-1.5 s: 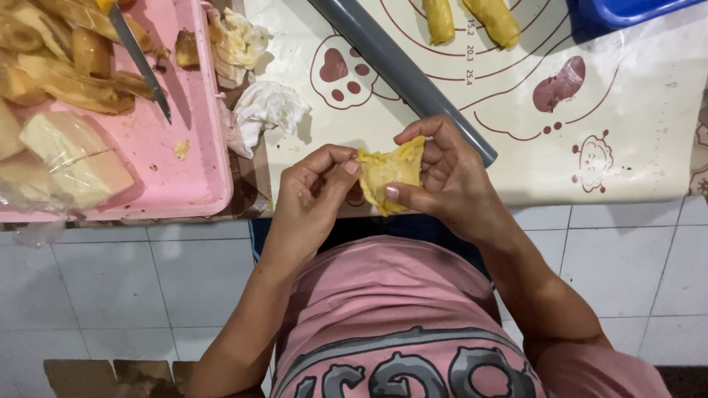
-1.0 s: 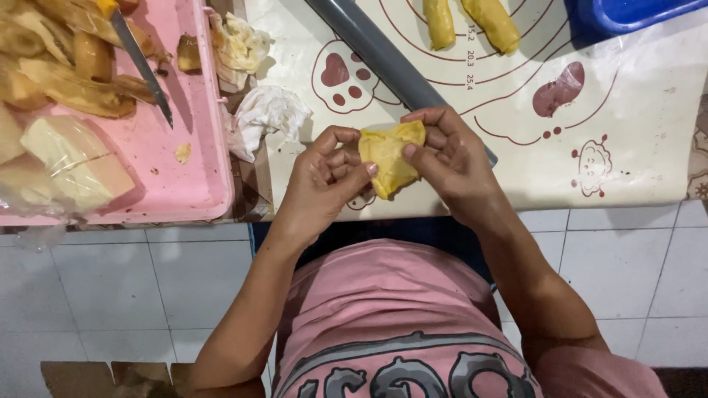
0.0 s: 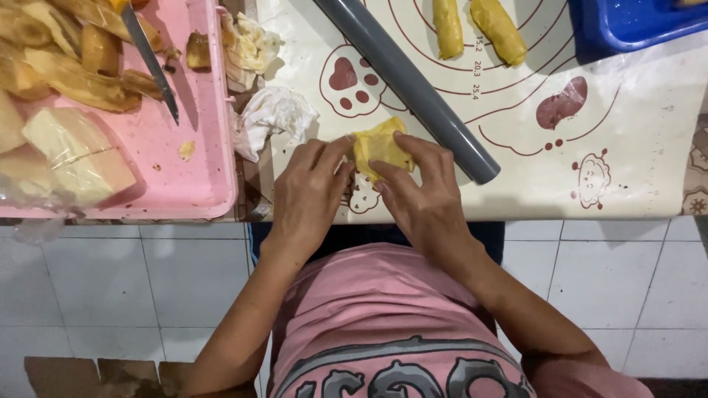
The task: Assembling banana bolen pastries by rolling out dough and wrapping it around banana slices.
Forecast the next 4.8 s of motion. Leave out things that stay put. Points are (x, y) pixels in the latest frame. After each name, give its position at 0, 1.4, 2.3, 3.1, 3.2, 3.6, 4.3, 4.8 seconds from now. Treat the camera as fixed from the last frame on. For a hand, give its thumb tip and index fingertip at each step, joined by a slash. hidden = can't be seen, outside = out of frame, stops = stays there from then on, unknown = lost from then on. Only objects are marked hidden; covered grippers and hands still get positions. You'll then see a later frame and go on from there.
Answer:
yellow pastry dough piece: (381, 148) (394, 154) (392, 160) (390, 147) (395, 150) (407, 153) (393, 124) (393, 124)
gray pipe rolling pin: (402, 82) (402, 82) (429, 142) (452, 182) (451, 185) (448, 186) (429, 103) (443, 105)
left hand: (347, 165)/(353, 142) (382, 174)/(376, 128) (255, 119)/(244, 78) (375, 149)/(351, 126) (380, 146)/(360, 132) (397, 146)/(385, 143) (372, 109)/(364, 88) (381, 149)/(372, 88)
right hand: (381, 177)/(376, 165) (406, 189)/(392, 173) (470, 153)/(450, 117) (508, 174)/(470, 160) (505, 177)/(469, 164) (501, 173)/(468, 163) (464, 112)/(447, 78) (471, 115)/(455, 76)

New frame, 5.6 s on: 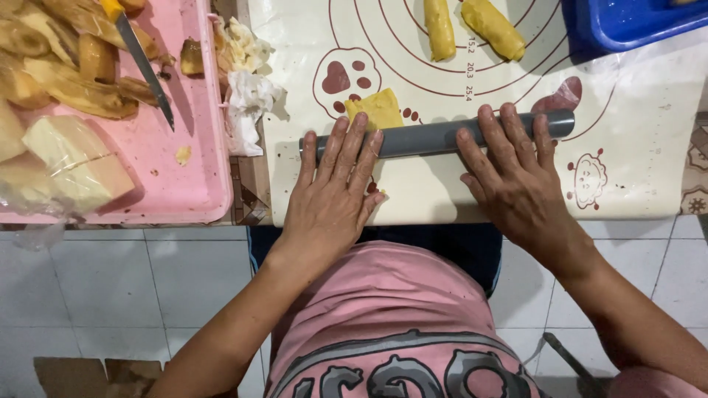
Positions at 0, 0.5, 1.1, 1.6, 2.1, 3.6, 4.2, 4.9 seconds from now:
gray pipe rolling pin: (436, 137) (432, 135) (420, 106) (416, 87) (419, 119) (372, 121) (371, 86) (375, 110)
left hand: (385, 189)/(379, 133) (335, 150)/(363, 114) (359, 117)/(332, 56) (352, 71)/(329, 18) (364, 141)/(342, 84) (348, 142)/(347, 85) (349, 77)/(319, 17) (375, 122)/(349, 51)
right hand: (466, 170)/(460, 133) (464, 143)/(450, 111) (450, 112)/(438, 67) (448, 100)/(443, 55) (443, 128)/(433, 97) (415, 123)/(403, 98) (423, 56)/(416, 30) (417, 107)/(415, 70)

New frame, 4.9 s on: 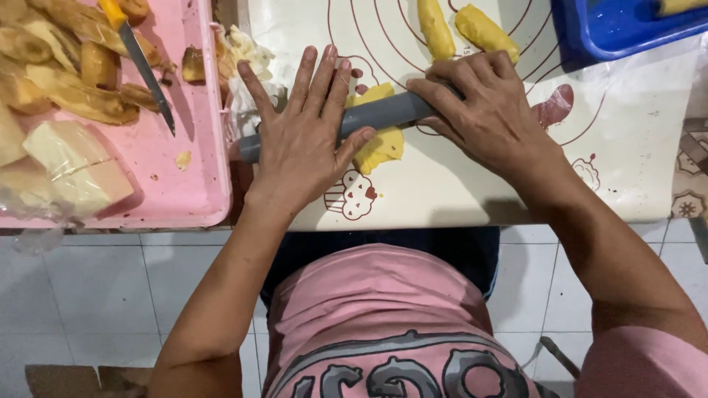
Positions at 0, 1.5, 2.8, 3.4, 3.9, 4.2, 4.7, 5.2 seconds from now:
gray pipe rolling pin: (374, 116) (389, 163) (387, 154) (390, 172) (387, 124) (391, 147) (393, 147) (401, 175)
left hand: (374, 128)/(349, 59) (396, 225)/(378, 164) (378, 190)/(370, 127) (328, 185)/(357, 158) (318, 132)/(348, 99) (325, 153)/(347, 135) (339, 196)/(351, 156) (343, 205)/(359, 180)
right hand: (415, 114)/(413, 78) (444, 196)/(444, 167) (434, 158)/(418, 130) (450, 167)/(429, 155) (447, 129)/(437, 102) (448, 141)/(431, 120) (457, 145)/(432, 127) (448, 166)/(444, 154)

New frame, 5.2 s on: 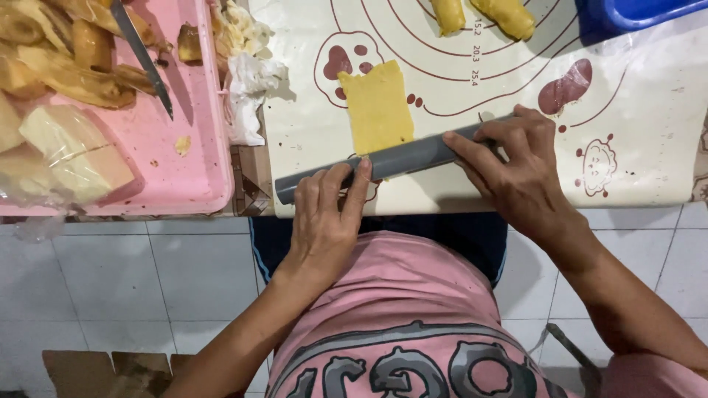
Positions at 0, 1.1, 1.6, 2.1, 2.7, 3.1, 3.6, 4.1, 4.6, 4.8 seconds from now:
gray pipe rolling pin: (406, 158) (544, 35) (575, 34) (583, 57) stops
left hand: (346, 190)/(363, 163) (369, 181)/(377, 164) (366, 167)/(374, 166) (377, 173)/(374, 168) (368, 168)/(365, 164) (375, 163)/(365, 158) (377, 159)/(368, 150) (376, 159)/(369, 150) (374, 150)/(366, 138) (371, 141)/(364, 134)
right hand: (455, 148)/(451, 135) (582, 146)/(609, 103) (589, 120)/(613, 86) (408, 161)/(411, 155) (401, 163)/(401, 153) (401, 157)/(401, 149) (395, 152)/(402, 144) (398, 152)/(405, 147) (394, 138)/(398, 131) (391, 138)/(398, 129)

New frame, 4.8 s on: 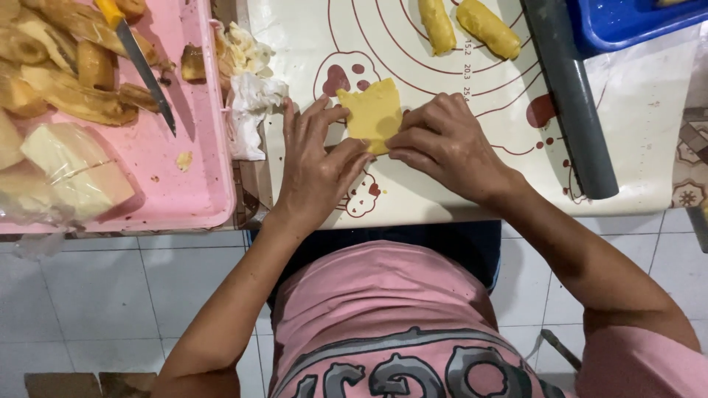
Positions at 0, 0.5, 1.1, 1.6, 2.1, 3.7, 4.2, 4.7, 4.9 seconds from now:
yellow pastry dough piece: (372, 117) (371, 112) (367, 109) (369, 109) (368, 102) (428, 107) hidden hidden hidden
left hand: (369, 154)/(362, 148) (371, 147)/(367, 135) (360, 138)/(353, 127) (362, 135)/(352, 124) (360, 118)/(345, 109) (381, 134)/(386, 108) (395, 61)/(386, 44) outside/(408, 4) outside/(399, 3)
right hand: (389, 152)/(395, 143) (385, 146)/(391, 136) (382, 134)/(383, 119) (389, 126)/(381, 99) (392, 110)/(389, 88) (424, 119)/(411, 90) unknown

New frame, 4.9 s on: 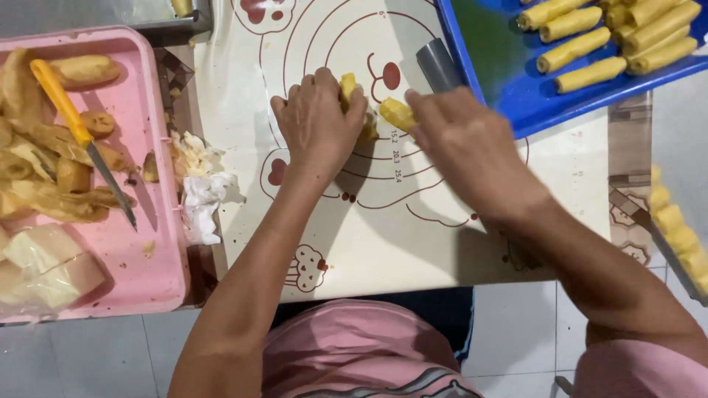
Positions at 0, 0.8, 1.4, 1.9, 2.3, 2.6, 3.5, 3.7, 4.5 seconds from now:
thick yellow dough roll: (400, 115) (325, 219) (305, 245) (307, 250) (314, 257) (310, 274) (316, 265) stops
left hand: (355, 89)/(335, 99) (327, 241)/(323, 216) (311, 269)/(308, 239) (310, 271)/(307, 245) (313, 281)/(310, 254) (315, 293)/(311, 269) (317, 280)/(317, 259) (320, 275)/(320, 258) (313, 274)/(313, 241)
right hand: (418, 125)/(415, 88) (335, 253)/(336, 220) (311, 272)/(310, 242) (314, 258)/(312, 241) (319, 248)/(316, 238) (302, 283)/(300, 257) (307, 268)/(304, 243) (313, 254)/(307, 240) (314, 262)/(313, 239)

